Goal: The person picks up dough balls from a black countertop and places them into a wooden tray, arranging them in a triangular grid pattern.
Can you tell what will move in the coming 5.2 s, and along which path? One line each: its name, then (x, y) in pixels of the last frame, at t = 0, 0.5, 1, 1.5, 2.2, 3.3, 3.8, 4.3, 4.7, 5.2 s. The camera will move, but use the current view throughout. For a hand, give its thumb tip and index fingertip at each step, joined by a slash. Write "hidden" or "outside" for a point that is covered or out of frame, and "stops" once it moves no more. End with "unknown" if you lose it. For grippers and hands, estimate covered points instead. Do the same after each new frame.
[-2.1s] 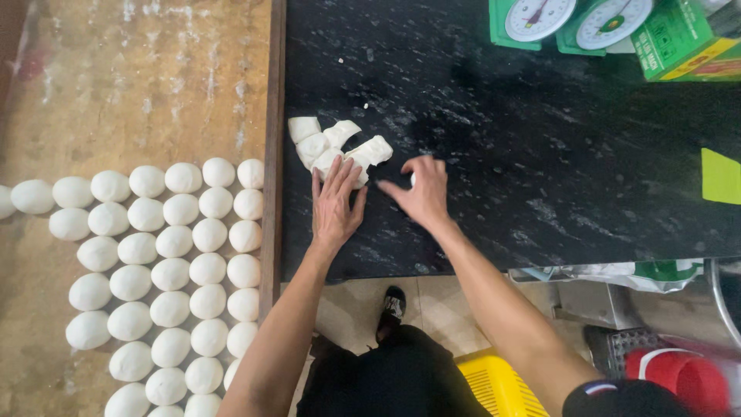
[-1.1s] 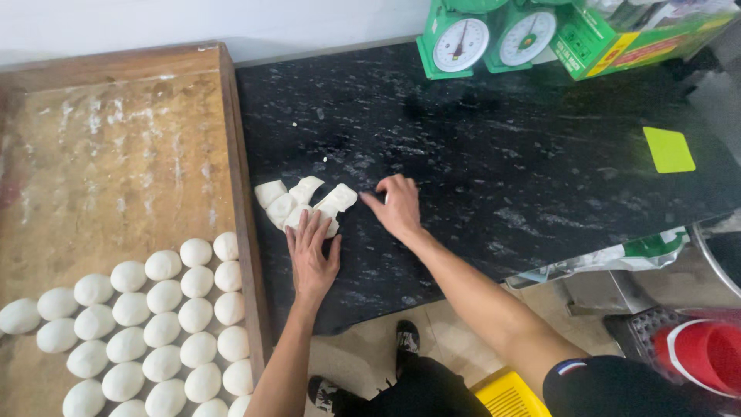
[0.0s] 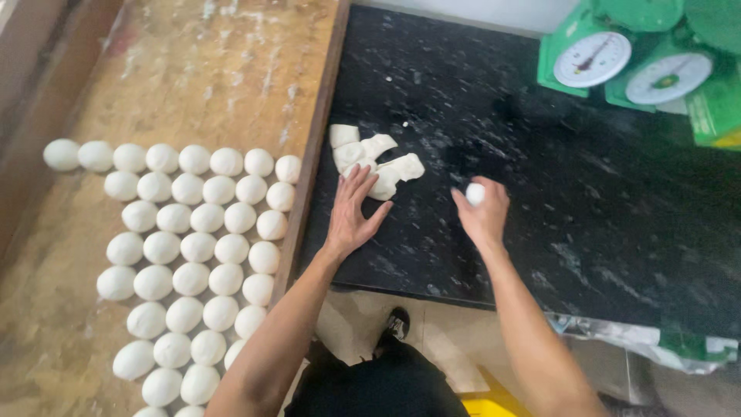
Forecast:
white dough ball: (476, 193) (285, 173) (108, 200) stops
white dough piece: (406, 167) (406, 167) (406, 167) (392, 162) (483, 193) (432, 209) (435, 200) (439, 194) (445, 171) (472, 169)
left hand: (388, 204)/(374, 172) (219, 200)/(196, 181) (129, 243)/(103, 233) (310, 179)/(300, 157) (382, 186)/(384, 171) (378, 182)/(377, 165) (380, 181)/(376, 164) (381, 179)/(376, 164) (379, 176)/(374, 161) (385, 171)/(373, 155)
right hand: (457, 194)/(474, 183) (287, 190)/(284, 158) (142, 204)/(105, 153) (393, 136)/(402, 134) (482, 179)/(478, 173) (418, 203)/(427, 198) (421, 197)/(430, 191) (421, 191)/(433, 184) (426, 165)/(438, 163) (454, 162)/(467, 157)

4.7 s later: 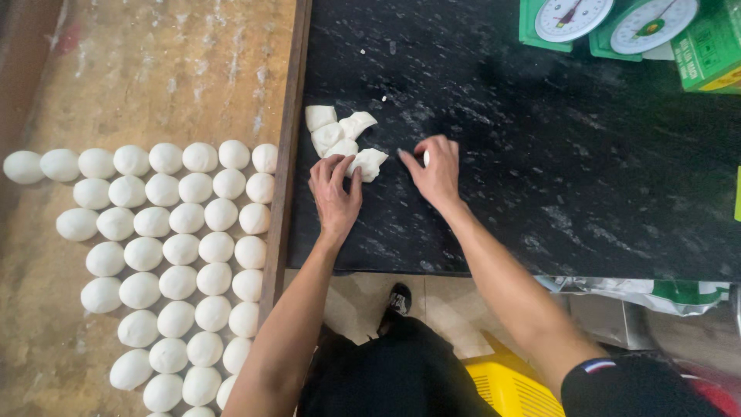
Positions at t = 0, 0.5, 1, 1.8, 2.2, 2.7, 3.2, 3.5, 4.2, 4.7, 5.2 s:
white dough piece: (428, 159) (456, 154) (279, 154) (48, 190) stops
white dough piece: (369, 163) (369, 163) (369, 163) (369, 163) (364, 170) (422, 187) (408, 146) (423, 186) (407, 146) (420, 145) (419, 154)
left hand: (359, 171)/(352, 156) (364, 167)/(349, 150) (157, 186)/(141, 173) (142, 196)/(131, 180) (328, 166)/(327, 153) (333, 171)/(330, 160) (351, 174)/(335, 161) stops
right hand: (408, 154)/(421, 151) (438, 148)/(450, 141) (284, 171)/(278, 138) (174, 137)/(167, 110) (359, 174)/(378, 157) (414, 197)/(434, 161) (382, 142)/(403, 133) (415, 180)/(426, 170) (385, 137)/(404, 137) (402, 136)/(416, 134) (404, 144)/(414, 145)

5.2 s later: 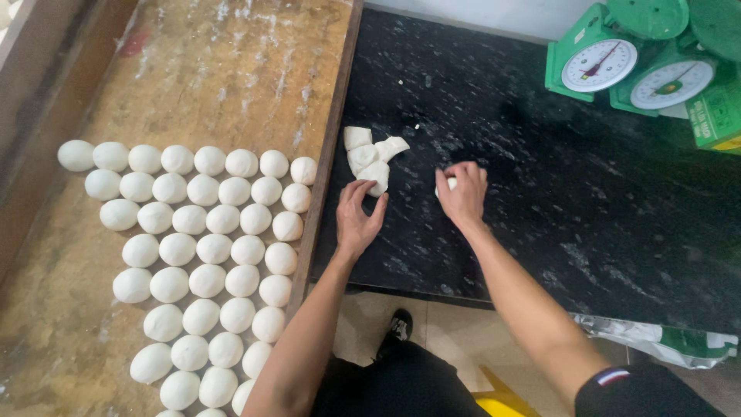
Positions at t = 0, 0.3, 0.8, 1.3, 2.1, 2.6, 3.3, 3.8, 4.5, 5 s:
white dough piece: (452, 183) (426, 214) (431, 207) (429, 207) (465, 167) (448, 190) (118, 235) (112, 239) stops
white dough piece: (391, 147) (391, 147) (391, 147) (391, 147) (391, 147) (391, 147) (391, 147) (393, 134) (456, 181) (425, 197)
left hand: (384, 195)/(373, 181) (383, 197)/(374, 184) (382, 195)/(373, 182) (382, 198)/(374, 183) (383, 196)/(370, 180) (353, 185)/(336, 166) (117, 277)/(67, 284) (293, 190)/(288, 171) (378, 193)/(369, 166) (384, 189)/(370, 163)
right hand: (436, 171)/(445, 174) (408, 215)/(419, 208) (417, 204)/(423, 199) (411, 208)/(421, 204) (451, 155)/(460, 156) (442, 203)/(447, 176) (128, 248)/(64, 207) (379, 127)/(387, 116) (445, 179)/(448, 166) (406, 194)/(419, 191)

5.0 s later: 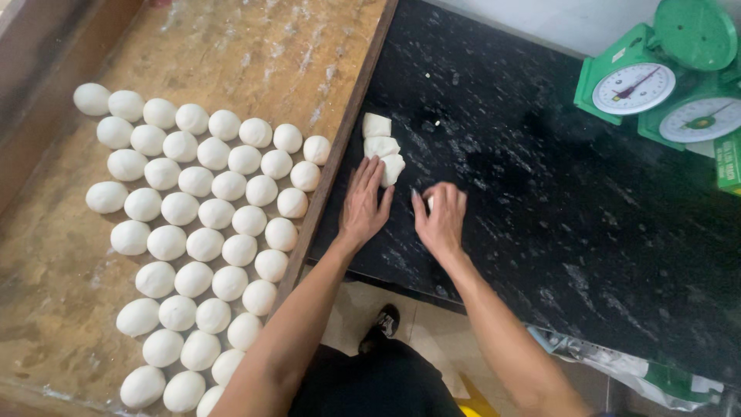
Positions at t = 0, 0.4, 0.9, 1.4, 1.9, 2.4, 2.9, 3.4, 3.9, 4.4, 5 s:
white dough piece: (432, 203) (453, 173) (465, 171) (469, 169) (489, 169) (475, 196) (378, 169) (384, 172) (386, 176) (387, 173) (394, 181)
left hand: (392, 189)/(381, 161) (393, 188)/(382, 161) (393, 186)/(382, 159) (394, 188)/(381, 157) (391, 186)/(379, 159) (364, 181)/(356, 158) (380, 181)/(374, 166) (381, 170)/(384, 174) (379, 168)/(390, 171) (377, 165)/(389, 165) (377, 169)/(386, 179)
right hand: (414, 197)/(427, 195) (429, 163)/(448, 164) (445, 158)/(459, 161) (451, 158)/(464, 158) (470, 154)/(479, 158) (464, 204)/(474, 182) (397, 157)/(385, 147) (398, 161)/(389, 154) (392, 174)/(397, 168) (404, 165)/(390, 167) (430, 156)/(434, 141)

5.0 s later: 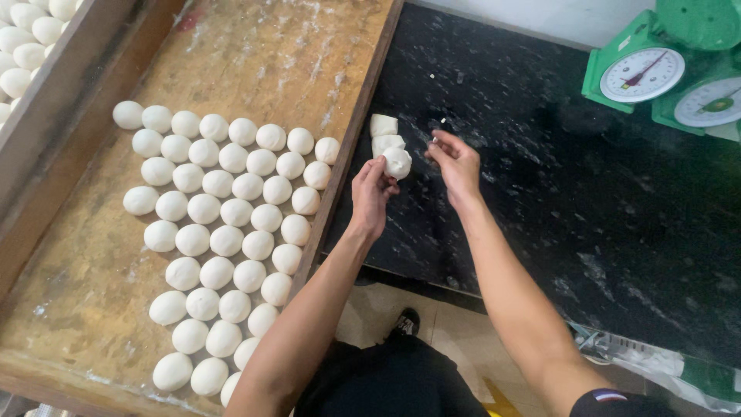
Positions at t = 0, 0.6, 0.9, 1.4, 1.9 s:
white dough piece: (395, 163) (473, 190) (477, 170) (476, 161) (485, 161)
left hand: (380, 157)/(391, 167) (412, 185)/(405, 174) (381, 185)/(376, 169) (389, 183)/(380, 165) (393, 185)/(382, 167)
right hand: (433, 144)/(436, 130) (463, 190)/(469, 177) (451, 163)/(468, 158) (458, 152)/(469, 151) (469, 153)/(478, 153)

